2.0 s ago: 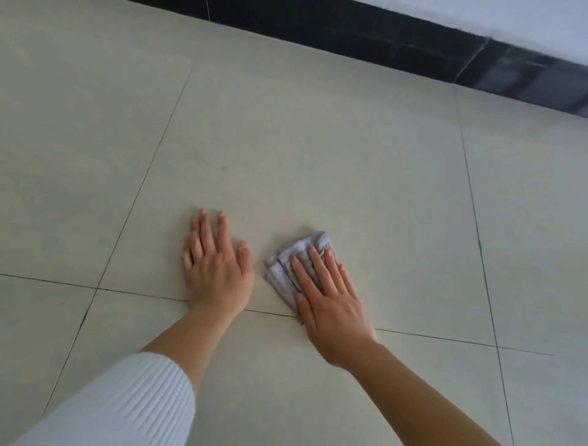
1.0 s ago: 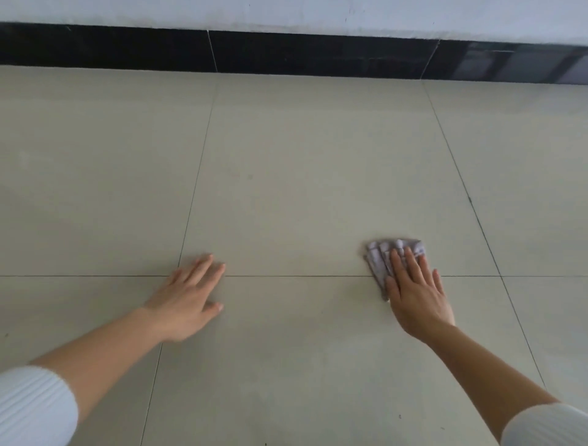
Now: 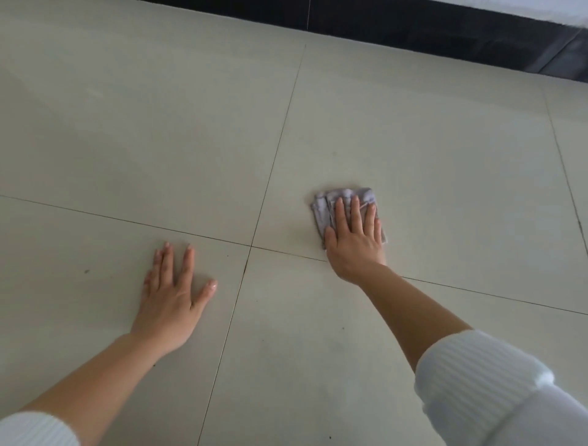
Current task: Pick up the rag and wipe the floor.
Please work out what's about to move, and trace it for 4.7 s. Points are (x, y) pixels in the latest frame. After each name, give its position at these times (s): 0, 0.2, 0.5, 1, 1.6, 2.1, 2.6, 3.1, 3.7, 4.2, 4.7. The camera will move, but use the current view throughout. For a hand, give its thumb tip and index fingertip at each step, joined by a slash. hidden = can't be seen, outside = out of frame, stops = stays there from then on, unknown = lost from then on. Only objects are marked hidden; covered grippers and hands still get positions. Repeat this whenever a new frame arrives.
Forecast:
folded gray rag: (348, 218) (281, 259) (258, 288) (237, 259) (348, 194) (349, 137) (270, 186) (382, 165) (282, 157) (285, 86) (279, 98)
left hand: (210, 281)/(184, 242) (211, 282)/(184, 242) (188, 275)/(169, 240) (186, 268)/(169, 237) (205, 194)/(199, 168) (203, 171)/(196, 151) (203, 168)/(195, 149) (204, 168)/(195, 150) (205, 169)/(197, 150) stops
right hand: (329, 225)/(339, 197) (267, 280)/(264, 245) (271, 306)/(257, 280) (226, 283)/(215, 249) (342, 202)/(350, 176) (332, 142)/(344, 122) (264, 200)/(269, 176) (360, 168)/(383, 153) (282, 174)/(281, 151) (270, 96)/(278, 78) (277, 110)/(274, 92)

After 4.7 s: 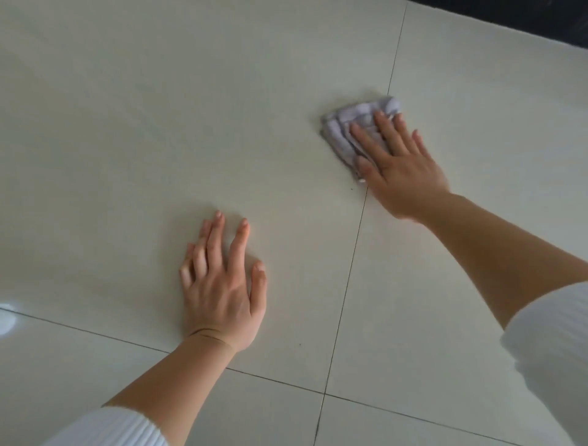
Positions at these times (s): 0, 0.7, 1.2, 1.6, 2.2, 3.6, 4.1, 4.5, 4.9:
folded gray rag: (364, 136) (256, 339) (375, 368) (167, 401) (148, 329) (159, 215) (212, 95) (93, 52) (52, 87)
left hand: (254, 263)/(239, 224) (224, 284)/(228, 237) (141, 348)/(160, 281) (127, 365)/(155, 276) outside/(13, 258) outside outside stops
right hand: (360, 157)/(355, 122) (243, 376)/(236, 324) (340, 367)/(375, 332) outside/(160, 389) (113, 361)/(147, 298) (142, 234)/(163, 189) (181, 105)/(210, 74) (64, 67)/(83, 32) (43, 109)/(47, 72)

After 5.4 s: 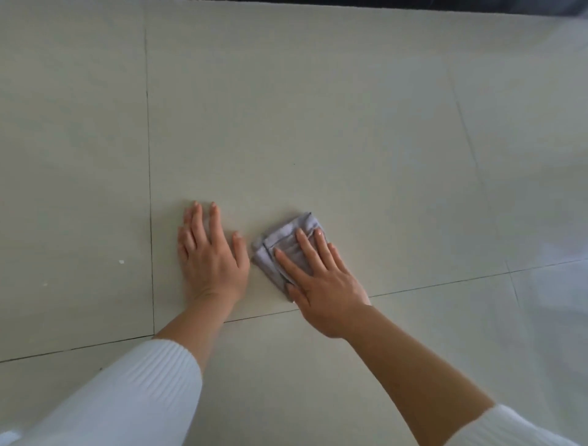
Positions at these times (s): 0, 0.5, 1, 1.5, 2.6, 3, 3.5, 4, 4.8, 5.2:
folded gray rag: (291, 254) (333, 237) (300, 322) (406, 334) (509, 351) (438, 387) (414, 332) (249, 410) (383, 195) (263, 197)
left hand: (235, 234)/(212, 209) (235, 236)/(214, 205) (241, 298)/(226, 269) (276, 398)/(265, 353) (271, 398)/(260, 356) (278, 413)/(258, 358) (244, 405)/(217, 366) (214, 423)/(187, 380) (246, 283)/(212, 239) (257, 263)/(220, 229)
right hand: (289, 280)/(276, 246) (329, 257)/(323, 221) (297, 351)/(277, 317) (403, 355)/(397, 317) (495, 361)/(504, 328) (417, 403)/(428, 366) (402, 350)/(412, 311) outside/(225, 410) (367, 209)/(376, 180) (262, 216)/(250, 186)

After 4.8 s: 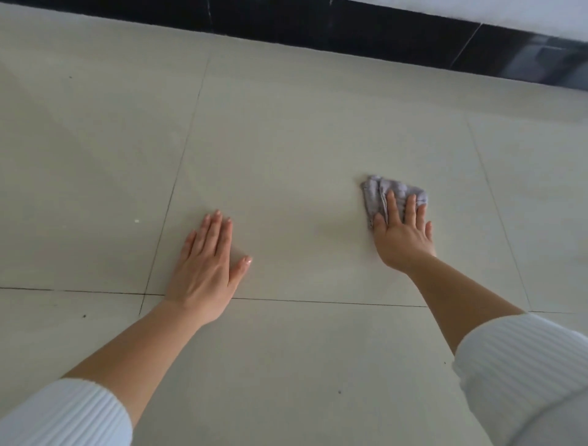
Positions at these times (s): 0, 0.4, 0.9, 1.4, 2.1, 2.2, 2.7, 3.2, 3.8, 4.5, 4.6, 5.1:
folded gray rag: (394, 204) (278, 186) (401, 220) (345, 371) (424, 326) (384, 312) (297, 381) (294, 378) hidden hidden hidden hidden
left hand: (246, 255)/(223, 213) (261, 245)/(233, 210) (259, 244)/(232, 213) (255, 319)/(243, 297) (253, 369)/(238, 313) (252, 376)/(239, 312) (241, 387)/(230, 320) (241, 397)/(235, 322) unknown
right hand: (377, 215)/(389, 191) (274, 202)/(268, 175) (385, 230)/(396, 204) (350, 409)/(338, 364) (402, 335)/(414, 298) (363, 325)/(371, 286) (291, 423)/(279, 369) (331, 382)/(332, 374) unknown

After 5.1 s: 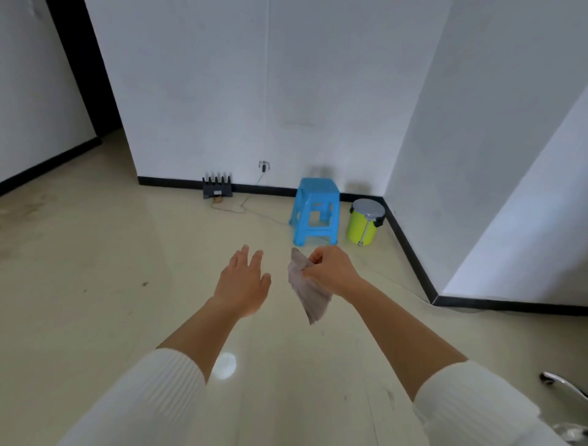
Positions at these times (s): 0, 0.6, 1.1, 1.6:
folded gray rag: (309, 285) (308, 176) (330, 152) (330, 149)
left hand: (266, 268)/(258, 244) (278, 171)/(275, 161) (309, 149)/(307, 143) (315, 144)/(312, 141)
right hand: (304, 265)/(309, 270) (308, 168)/(310, 168) (329, 144)/(331, 147) (330, 144)/(331, 146)

